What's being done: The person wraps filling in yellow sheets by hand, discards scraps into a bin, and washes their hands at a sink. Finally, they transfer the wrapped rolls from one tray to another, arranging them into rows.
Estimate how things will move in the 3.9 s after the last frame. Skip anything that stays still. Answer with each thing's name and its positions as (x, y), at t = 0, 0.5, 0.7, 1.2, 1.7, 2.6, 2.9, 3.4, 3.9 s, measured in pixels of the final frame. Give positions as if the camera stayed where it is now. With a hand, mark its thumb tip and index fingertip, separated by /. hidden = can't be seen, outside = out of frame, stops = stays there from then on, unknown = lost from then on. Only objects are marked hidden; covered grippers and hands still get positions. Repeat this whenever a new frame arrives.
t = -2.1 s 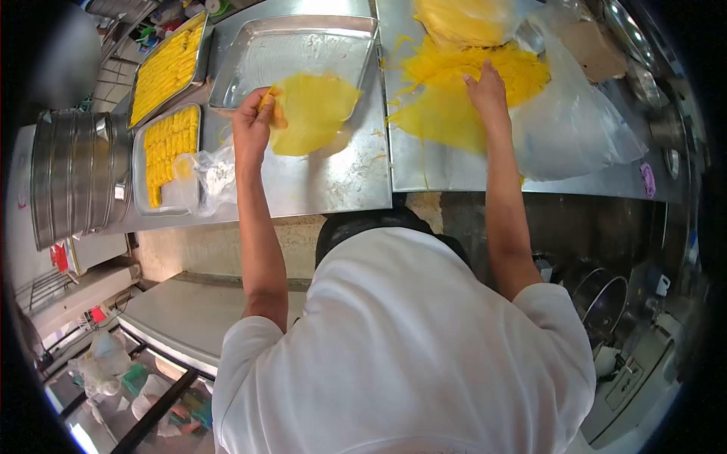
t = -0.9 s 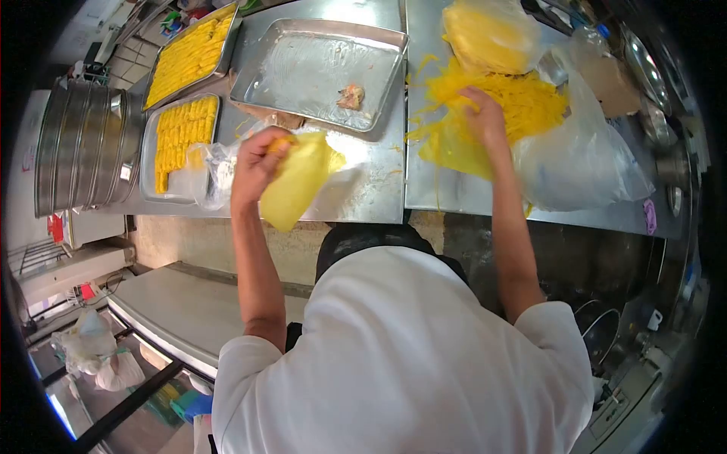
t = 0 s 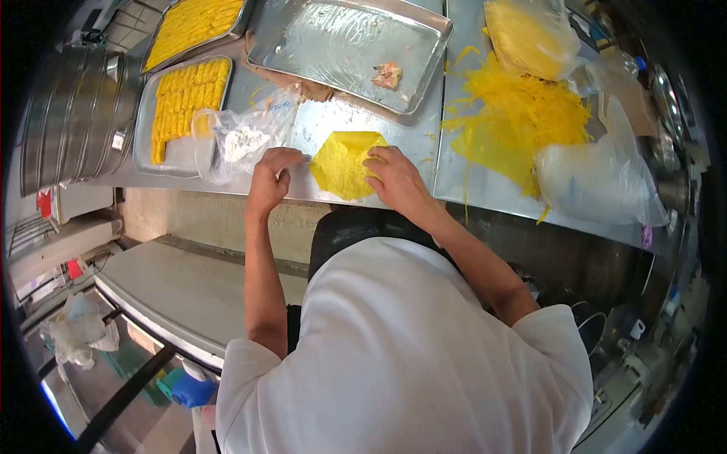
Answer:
yellow wrapper sheet: (346, 163) (316, 157) (315, 162) (315, 162) (315, 162) (315, 162) (315, 162) (315, 162) (330, 160)
lump of meat filling: (386, 76) (386, 76) (386, 76) (384, 82) (338, 153) (346, 160) stops
left hand: (287, 169)/(304, 156) (311, 184)/(315, 178) (294, 185)/(297, 174) (309, 183)/(311, 164) (307, 177)/(308, 161) (336, 165)/(337, 147) (336, 170)/(338, 149) (331, 171)/(337, 150) (307, 176)/(302, 171)
right hand: (371, 181)/(368, 164) (378, 167)/(374, 140) (381, 149)/(378, 127) (385, 81)/(381, 69) (345, 149)/(330, 141) (352, 165)/(350, 151) (353, 168)/(351, 150) (353, 163)/(349, 149) (396, 170)/(404, 166)

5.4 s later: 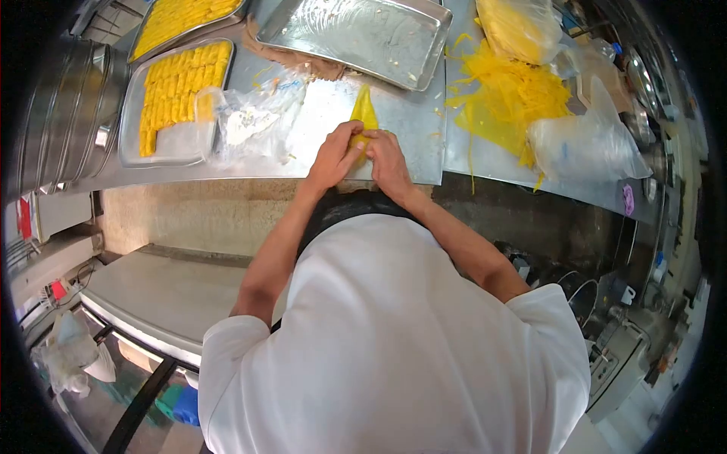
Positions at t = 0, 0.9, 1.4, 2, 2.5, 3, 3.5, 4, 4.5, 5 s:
yellow wrapper sheet: (362, 127) (369, 114) (365, 114) (364, 107) (360, 114) (359, 132) (363, 131) (369, 132) (376, 124) (367, 105)
left hand: (356, 137)/(353, 118) (362, 133)/(361, 120) (364, 136)/(365, 123) (363, 124)/(363, 107) (358, 127)/(354, 106) (250, 126)/(233, 115) (251, 119)/(235, 109) (359, 116)/(358, 99) (368, 130)/(368, 117) (365, 114)/(358, 93)
right hand: (371, 148)/(371, 143) (371, 133)/(370, 119) (371, 131)/(371, 117) (370, 126)/(367, 106) (369, 125)/(364, 108) (373, 142)/(369, 126) (378, 141)/(372, 122) (379, 136)/(374, 124) (381, 123)/(373, 114) (372, 113)/(365, 94)

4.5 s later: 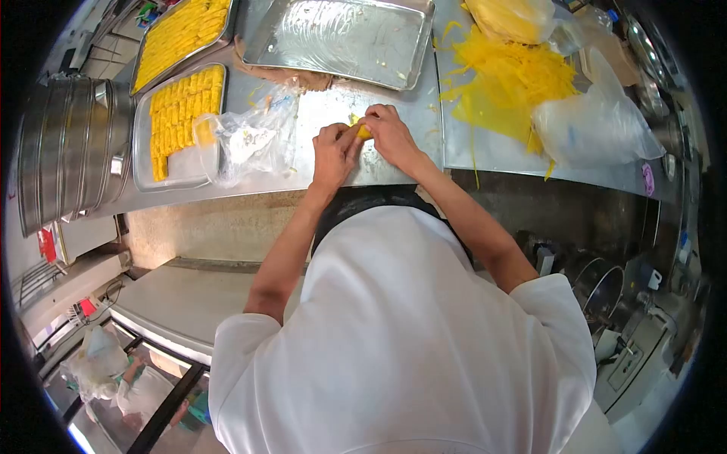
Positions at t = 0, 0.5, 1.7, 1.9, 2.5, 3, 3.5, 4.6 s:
yellow wrapper sheet: (362, 132) (352, 114) (159, 171) (166, 167) stops
small clear bag of white paste: (248, 142) (248, 142) (248, 142) (248, 142) (247, 142) (280, 142) (328, 132) (380, 110)
left hand: (360, 136)/(359, 123) (356, 120)/(346, 101) (164, 177)/(151, 176) (174, 171)/(161, 168) (248, 161)/(233, 131) (274, 161)/(270, 130) (320, 149)/(316, 121) (371, 126)/(356, 90)
right hand: (373, 127)/(363, 119) (363, 119)/(353, 101) (280, 107)/(279, 94) (278, 112)/(278, 99) (257, 156)/(253, 127) (272, 164)/(267, 149) (450, 157)/(453, 148) (532, 127)/(545, 117)

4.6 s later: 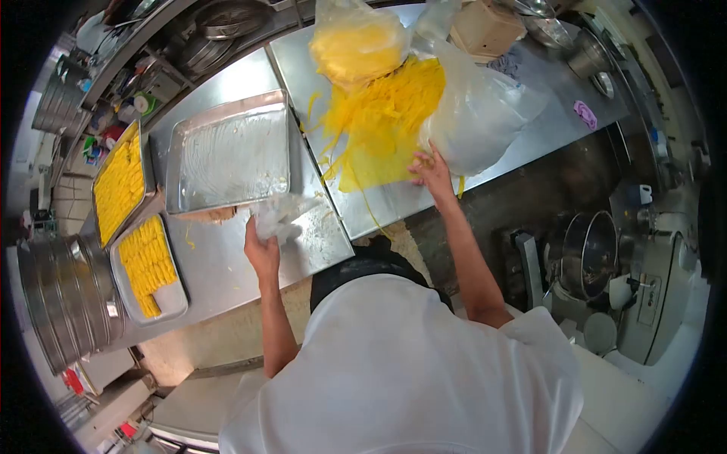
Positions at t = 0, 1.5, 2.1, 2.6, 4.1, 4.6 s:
small clear bag of white paste: (278, 216) (286, 231) (286, 231) (286, 231) (231, 143) (259, 141)
bunch of yellow wrapper scraps: (381, 119) (381, 119) (407, 123) (411, 126) (398, 153) (401, 168)
large translucent plastic bag: (482, 113) (538, 91) stops
left hand: (275, 234)/(251, 211) (517, 129)/(510, 91) (366, 110)/(336, 96) (420, 117)/(424, 118) (248, 158)/(228, 140) (408, 126)/(393, 113)
right hand: (416, 160)/(431, 139) (518, 129)/(523, 117) (438, 124)/(457, 97) (409, 138)/(412, 92) (424, 148)/(415, 135) (403, 137)/(397, 122)

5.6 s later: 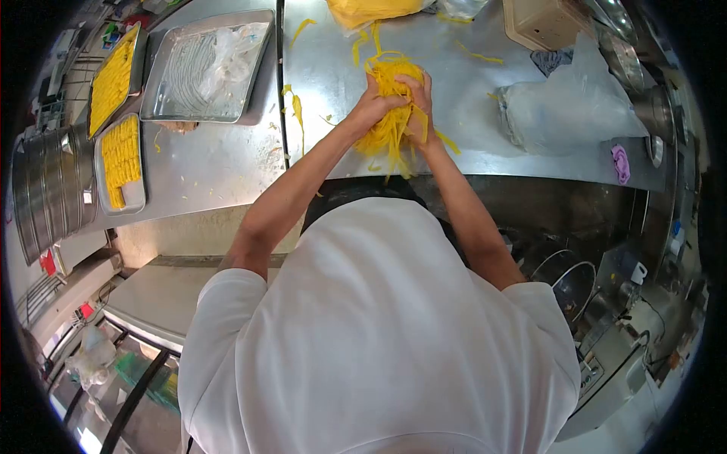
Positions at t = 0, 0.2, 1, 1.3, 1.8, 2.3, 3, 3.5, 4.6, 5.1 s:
bunch of yellow wrapper scraps: (392, 107) (379, 105) (403, 96) (450, 97) (466, 123) (463, 144) (451, 228) (461, 275) (604, 251) (637, 258)
left hand: (404, 100)/(395, 70) (388, 95)/(379, 68) (357, 84)/(343, 58) (335, 124)/(339, 112) (336, 33)/(327, 33) (420, 72)/(429, 69) (477, 55)/(482, 49) (414, 109)/(418, 98) (613, 234)/(610, 233) (645, 248)/(640, 245)
right hand: (387, 101)/(397, 73) (380, 104)/(380, 73) (409, 78)/(418, 56) (461, 81)/(453, 71) (473, 115)/(470, 101) (472, 140)/(472, 123) (462, 228)/(470, 210) (472, 274)/(479, 256) (604, 252)/(615, 248) (640, 255)/(640, 262)

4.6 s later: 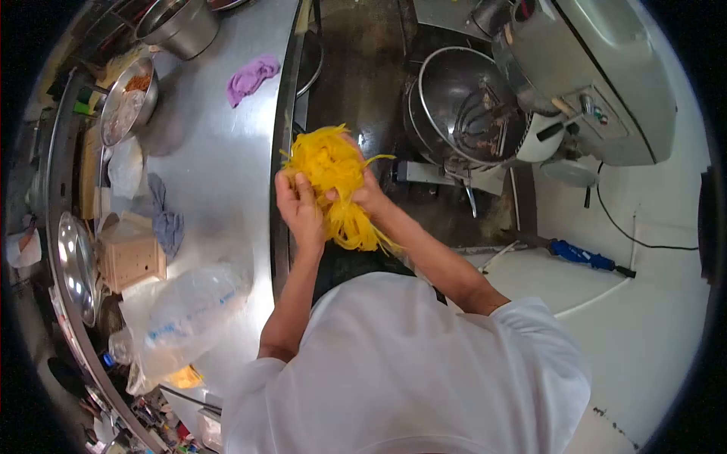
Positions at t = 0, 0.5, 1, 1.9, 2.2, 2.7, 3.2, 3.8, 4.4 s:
bunch of yellow wrapper scraps: (334, 182) (372, 31) outside outside outside outside outside outside outside
left hand: (301, 171)/(304, 170) (350, 17)/(353, 21) outside outside outside outside outside outside outside
right hand: (330, 193)/(337, 132) (363, 28)/(387, 10) outside outside outside outside outside outside outside

